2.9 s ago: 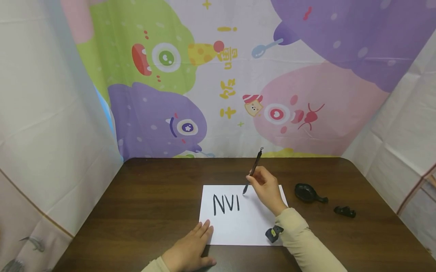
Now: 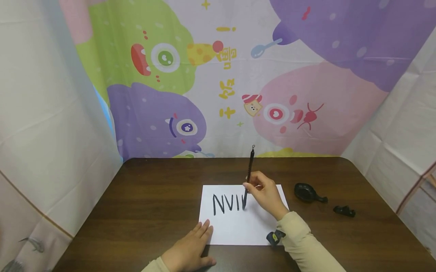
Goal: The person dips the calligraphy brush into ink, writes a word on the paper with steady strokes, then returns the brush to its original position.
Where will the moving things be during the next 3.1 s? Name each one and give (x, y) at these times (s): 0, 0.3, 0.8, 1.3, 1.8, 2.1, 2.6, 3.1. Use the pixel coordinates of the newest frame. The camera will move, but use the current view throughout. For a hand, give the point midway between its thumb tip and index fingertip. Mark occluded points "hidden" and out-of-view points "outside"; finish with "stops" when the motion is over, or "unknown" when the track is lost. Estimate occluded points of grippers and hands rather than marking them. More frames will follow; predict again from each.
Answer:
black calligraphy brush: (249, 178) (252, 172) (253, 169) (253, 172) (254, 173) (254, 173) (253, 174) (249, 177)
right hand: (242, 180) (244, 176) (246, 172) (245, 174) (246, 175) (247, 175) (246, 177) (244, 179)

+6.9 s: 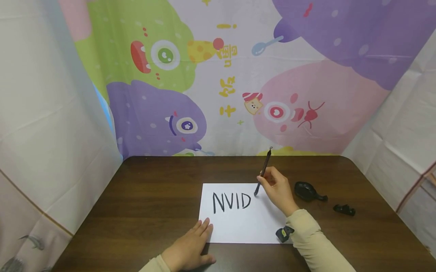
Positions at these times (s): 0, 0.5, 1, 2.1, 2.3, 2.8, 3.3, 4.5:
black calligraphy brush: (264, 172) (262, 173) (262, 174) (263, 176) (264, 175) (271, 171) (275, 170) (272, 173)
right hand: (256, 174) (255, 175) (255, 177) (255, 179) (257, 177) (262, 173) (266, 172) (263, 175)

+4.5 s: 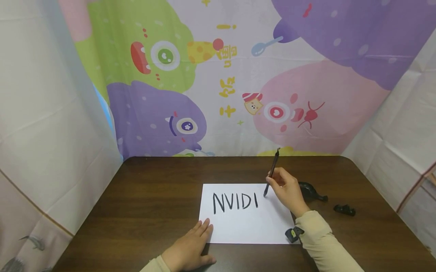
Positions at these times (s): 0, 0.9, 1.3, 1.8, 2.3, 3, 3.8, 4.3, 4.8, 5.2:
black calligraphy brush: (272, 173) (270, 176) (268, 178) (273, 174) (279, 169) (278, 172) (280, 176) (283, 177) (285, 178) (288, 173)
right hand: (263, 175) (262, 179) (261, 181) (265, 177) (270, 172) (269, 174) (271, 178) (275, 181) (276, 181) (278, 176)

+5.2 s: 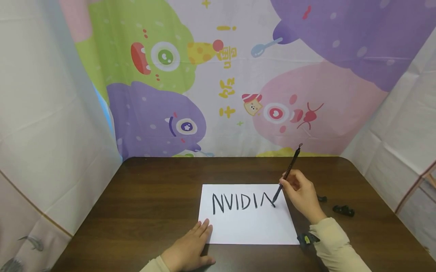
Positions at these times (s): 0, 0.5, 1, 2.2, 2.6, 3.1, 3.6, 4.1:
black calligraphy brush: (287, 174) (282, 173) (280, 175) (279, 176) (281, 174) (288, 170) (295, 165) (313, 158)
right hand: (277, 177) (271, 176) (269, 177) (270, 178) (271, 177) (278, 171) (286, 166) (303, 164)

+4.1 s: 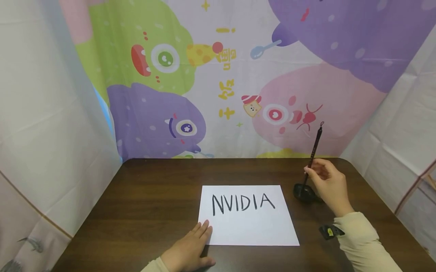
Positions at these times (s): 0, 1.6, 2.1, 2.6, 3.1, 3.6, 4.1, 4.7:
black calligraphy brush: (312, 159) (340, 170) (339, 183) (338, 189) (337, 192) (337, 195) (336, 198) (336, 201)
right hand: (302, 165) (332, 167) (330, 177) (330, 182) (330, 184) (329, 186) (327, 187) (326, 189)

